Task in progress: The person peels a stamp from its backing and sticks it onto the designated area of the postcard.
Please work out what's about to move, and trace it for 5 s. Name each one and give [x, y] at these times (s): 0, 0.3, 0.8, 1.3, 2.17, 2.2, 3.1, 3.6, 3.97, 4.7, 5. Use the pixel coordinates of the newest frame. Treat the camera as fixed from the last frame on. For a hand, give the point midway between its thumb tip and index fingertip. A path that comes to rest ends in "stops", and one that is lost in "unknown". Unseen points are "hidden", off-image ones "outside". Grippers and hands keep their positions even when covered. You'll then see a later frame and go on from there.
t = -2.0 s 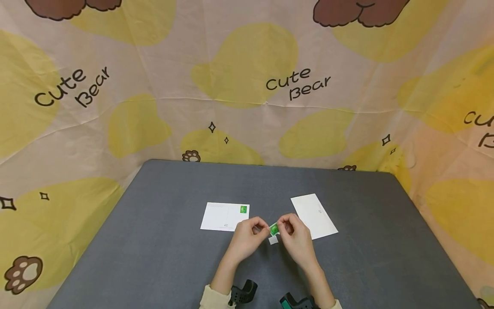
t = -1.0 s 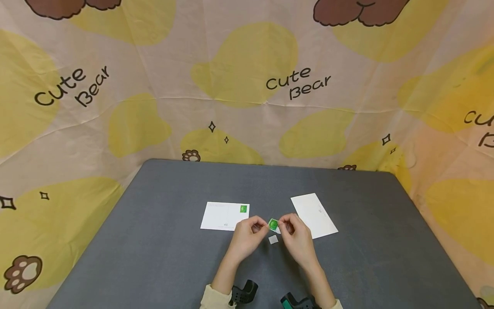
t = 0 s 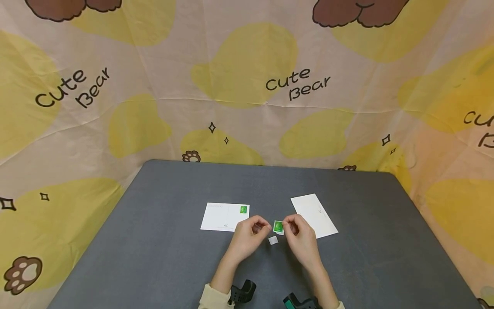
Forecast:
green postage stamp: [279, 227] [286, 226] [300, 224] [320, 223] [331, 227] stops
left hand: [267, 229] [268, 227] [277, 227] [296, 228] [313, 232] [313, 232] [307, 233] [314, 236] [320, 245] [316, 245] [315, 244]
right hand: [282, 224] [290, 224] [306, 223] [326, 224] [337, 227] stops

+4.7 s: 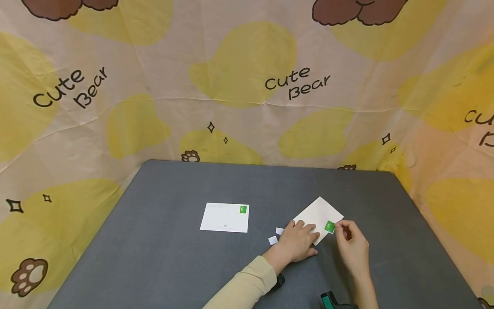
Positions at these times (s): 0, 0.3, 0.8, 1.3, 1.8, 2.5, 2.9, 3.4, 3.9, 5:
green postage stamp: [330, 227] [331, 226] [331, 226] [331, 226] [332, 226] [333, 225] [333, 224] [335, 222] [337, 220] [335, 217]
left hand: [316, 245] [315, 244] [311, 243] [314, 243] [314, 244] [308, 243] stops
right hand: [336, 227] [338, 226] [337, 226] [337, 227] [338, 227] [339, 226] [338, 224] [339, 221] [341, 218] [338, 215]

